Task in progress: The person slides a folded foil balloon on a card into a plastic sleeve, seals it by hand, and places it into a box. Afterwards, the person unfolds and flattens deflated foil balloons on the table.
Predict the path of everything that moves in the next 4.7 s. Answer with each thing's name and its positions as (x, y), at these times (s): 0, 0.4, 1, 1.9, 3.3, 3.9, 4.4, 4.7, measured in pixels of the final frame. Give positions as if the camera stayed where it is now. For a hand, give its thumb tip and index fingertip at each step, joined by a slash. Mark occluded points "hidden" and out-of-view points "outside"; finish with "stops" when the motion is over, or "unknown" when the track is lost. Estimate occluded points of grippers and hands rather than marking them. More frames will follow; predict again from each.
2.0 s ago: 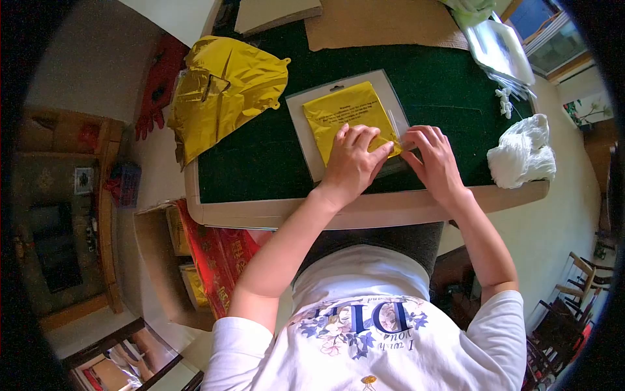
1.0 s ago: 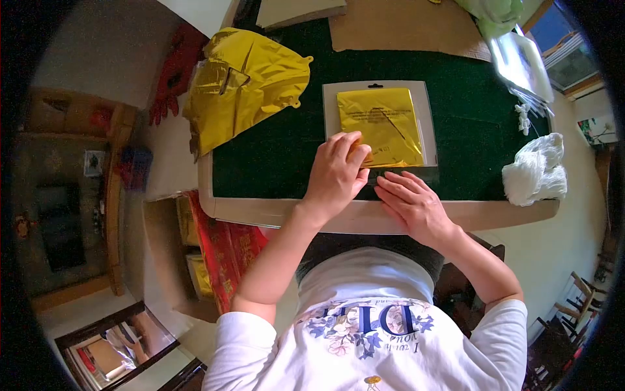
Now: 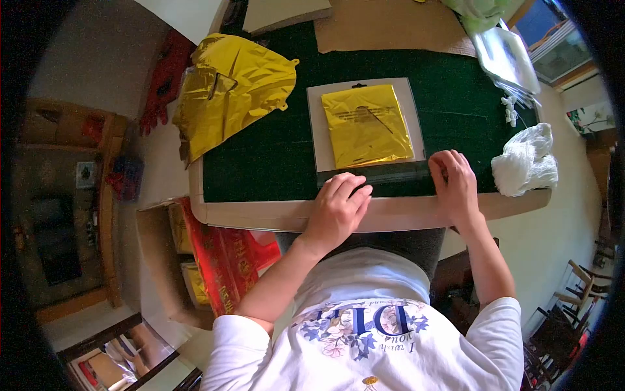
left hand: (366, 200)/(370, 188) (389, 173)/(394, 160) (422, 174)/(421, 167) (419, 172)/(418, 168) (414, 173)/(412, 171) (109, 156)/(109, 155) (301, 103)/(299, 85) (329, 118)/(328, 91)
right hand: (431, 165)/(434, 160) (426, 166)/(432, 166) (426, 155)/(426, 163) (425, 156)/(424, 166) (427, 156)/(426, 164) (426, 156)/(428, 167) (416, 99)/(412, 95) (414, 97)/(410, 91)

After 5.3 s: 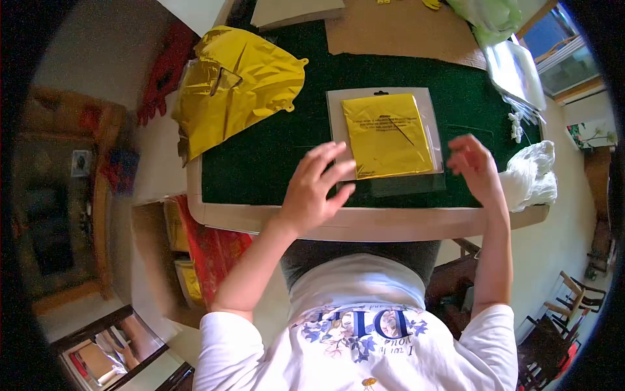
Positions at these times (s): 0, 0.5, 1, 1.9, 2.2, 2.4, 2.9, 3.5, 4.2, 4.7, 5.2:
folded gold balloon on card in plastic sleeve: (387, 135) (386, 136) (383, 129) (379, 126) (380, 130) (372, 133) (155, 214) (181, 223) stops
left hand: (347, 183)/(352, 159) (349, 205)/(352, 175) (346, 177)/(343, 175) (333, 166)/(337, 158) (329, 153)/(325, 130) (333, 142)/(328, 132) (124, 238)/(123, 229) (196, 226)/(189, 213) (172, 200)/(169, 193) (153, 151)/(155, 150) (172, 197)/(169, 199)
right hand: (454, 156)/(448, 143) (449, 180)/(446, 173) (443, 155)/(443, 151) (442, 146)/(442, 135) (444, 140)/(444, 134) (433, 146)/(434, 139) (431, 146)/(429, 136) (434, 146)/(431, 138) (427, 146)/(421, 141) stops

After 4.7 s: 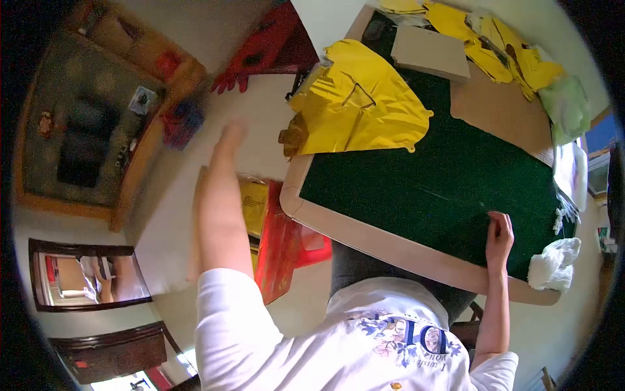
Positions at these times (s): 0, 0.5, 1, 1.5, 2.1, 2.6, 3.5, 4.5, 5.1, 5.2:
gold letter A foil balloon: (359, 106) (359, 106) (359, 106) (359, 106) (359, 106) (359, 106) (359, 106) (361, 97) (345, 86) (316, 68)
left hand: (247, 125)/(249, 124) (260, 177)/(253, 178) (254, 123)/(246, 121) (273, 151)/(275, 150) (271, 179)/(260, 181) (257, 135)/(254, 135) (296, 103)/(294, 101) (395, 132)/(385, 131) (322, 34)/(313, 33) (276, 13)/(267, 15)
right hand: (495, 222)/(492, 215) (494, 221)/(491, 214) (495, 221)/(492, 215) (495, 223)/(491, 215) (495, 220)/(492, 214) (494, 224)/(491, 216) (491, 218)/(490, 210) (419, 145)/(414, 131) (410, 145)/(404, 129) (409, 144)/(403, 129)

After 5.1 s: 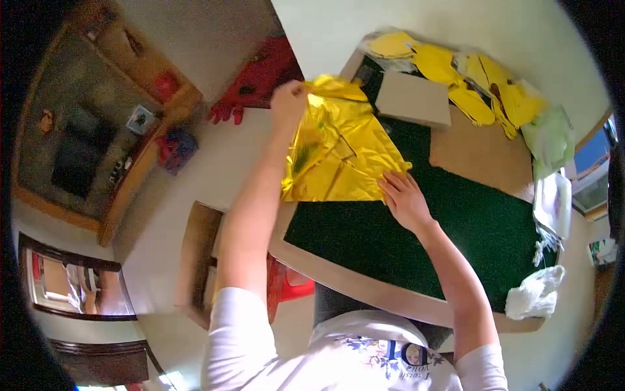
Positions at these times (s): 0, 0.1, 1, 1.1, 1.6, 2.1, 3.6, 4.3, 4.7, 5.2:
gold letter A foil balloon: (330, 137) (304, 118) (409, 130) (423, 184) (425, 192) (425, 192) (474, 210) (477, 194) (480, 204) (475, 211)
left hand: (310, 89)/(302, 86) (269, 64)/(262, 65) (437, 233)/(452, 223) (437, 262)/(449, 254) (275, 129)/(275, 133) (298, 133)/(289, 129) (451, 206)/(449, 191) (452, 247)/(457, 224) (441, 236)/(450, 230) (460, 212)/(464, 196)
right hand: (387, 195)/(382, 180) (386, 194)/(381, 180) (474, 169)/(447, 162) (490, 185)/(472, 177) (456, 231)/(455, 223) (458, 227)/(456, 219) (492, 214)/(507, 199) (506, 209)/(526, 203) (507, 223)/(527, 213) (496, 220)/(500, 209)

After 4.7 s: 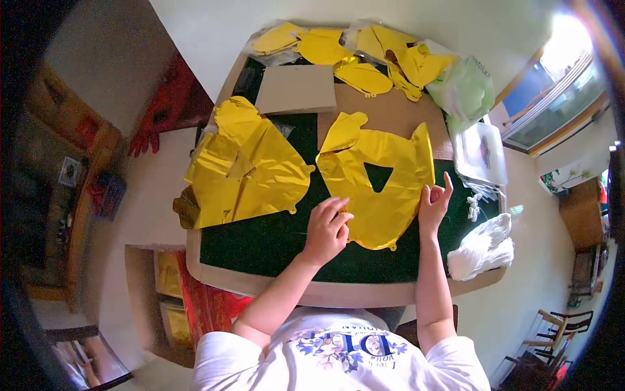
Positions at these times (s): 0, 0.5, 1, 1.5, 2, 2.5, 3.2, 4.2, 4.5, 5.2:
gold letter A foil balloon: (378, 180) (376, 188) (374, 187) (373, 183) (380, 187) (379, 188) (382, 193) stops
large deflated gold foil balloon: (420, 70) (420, 70) (420, 70) (420, 70) (420, 70) (420, 70) (420, 70) (409, 64) (407, 49) outside
deflated gold foil balloon: hidden hidden hidden hidden hidden hidden hidden (411, 57) (425, 24) hidden
left hand: (344, 222)/(351, 214) (362, 192)/(363, 174) (320, 161)/(313, 149) (355, 186)/(350, 159) (372, 200)/(368, 174) (371, 202)/(367, 177) (375, 208)/(370, 179) (364, 200)/(360, 178) (363, 199)/(359, 178) (337, 20)/outside
right hand: (424, 188)/(445, 173) (409, 189)/(411, 177) (409, 189)/(411, 177) (409, 189)/(411, 177) (434, 162)/(448, 156) (428, 159)/(445, 143) (421, 166)/(425, 153) (429, 58)/(430, 55) (438, 5)/(442, 6) outside

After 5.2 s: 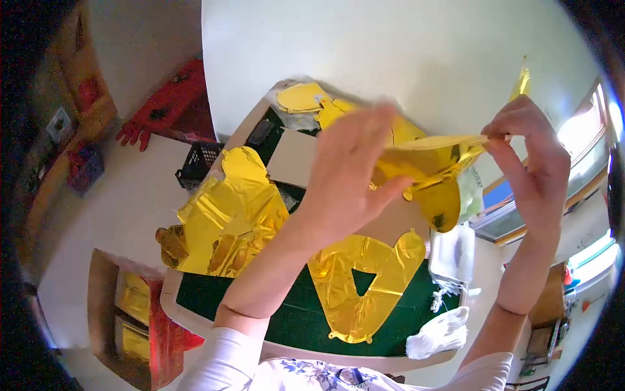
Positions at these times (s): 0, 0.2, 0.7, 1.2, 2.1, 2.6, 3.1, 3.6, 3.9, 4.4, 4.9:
large deflated gold foil balloon: (435, 166) (387, 180) (255, 173) (235, 201) (328, 223) (368, 274) (365, 276) (366, 283) stops
deflated gold foil balloon: (520, 88) (463, 76) (449, 144) (420, 139) (409, 162) stops
left hand: (406, 167)/(390, 116) (400, 175)/(377, 176) (200, 190)/(207, 168) (169, 202)/(181, 191) (288, 185)/(291, 185) (334, 293)/(332, 267) unknown
right hand: (498, 140)/(495, 128) (487, 128)/(505, 107) (498, 134)/(499, 134) (456, 116)/(458, 115) (405, 234)/(398, 216) (395, 265)/(411, 250) (403, 274)/(416, 264) (400, 284)/(405, 276) stops

